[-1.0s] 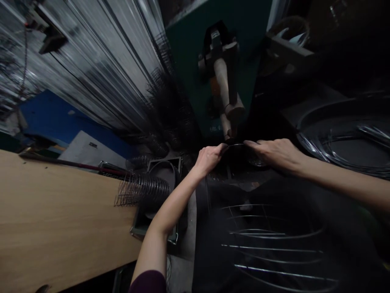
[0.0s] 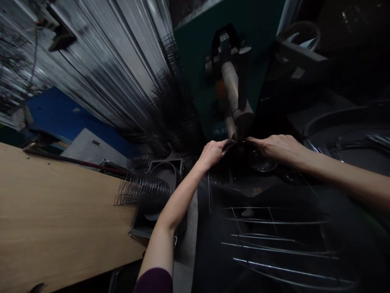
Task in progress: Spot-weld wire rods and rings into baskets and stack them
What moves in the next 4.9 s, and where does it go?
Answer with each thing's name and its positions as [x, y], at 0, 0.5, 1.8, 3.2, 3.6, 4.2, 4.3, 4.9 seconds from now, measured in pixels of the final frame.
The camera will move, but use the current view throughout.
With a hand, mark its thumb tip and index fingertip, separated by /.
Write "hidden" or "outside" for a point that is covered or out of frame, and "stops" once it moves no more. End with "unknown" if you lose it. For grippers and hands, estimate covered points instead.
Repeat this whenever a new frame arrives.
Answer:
wire basket frame: [268, 228] [268, 227] [264, 217] [243, 169] [230, 166] [223, 163] stops
left hand: [230, 147]/[233, 143] [232, 145]/[231, 145] [225, 146]/[226, 148] [215, 163]/[219, 166] [205, 165]/[210, 167] [199, 163]/[203, 171] [199, 162]/[204, 170] [197, 157]/[203, 161]
right hand: [258, 146]/[246, 142] [254, 145]/[247, 140] [259, 142]/[259, 150] unknown

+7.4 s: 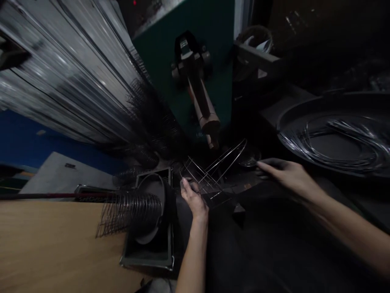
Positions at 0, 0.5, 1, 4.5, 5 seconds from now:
wire basket frame: [208, 175] [202, 173] [204, 174] [243, 191] [257, 211]
left hand: [183, 177]/[190, 182] [177, 175]/[184, 180] [176, 171]/[184, 176] [216, 205]/[206, 184] [239, 198]/[230, 186]
right hand: [260, 165]/[261, 164] [227, 158]/[226, 158] [223, 155]/[223, 155] [255, 214]/[255, 174] unknown

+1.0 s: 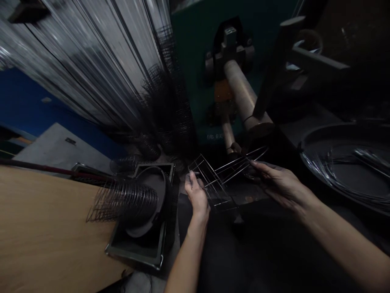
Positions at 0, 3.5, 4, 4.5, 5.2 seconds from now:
wire basket frame: [221, 179] [271, 208] [277, 233] stops
thin wire ring: hidden hidden hidden outside [354, 171]
left hand: [191, 170]/[197, 177] [233, 217]/[220, 190] [256, 213]/[246, 198] unknown
right hand: [249, 163]/[250, 162] [286, 239]/[294, 193] unknown

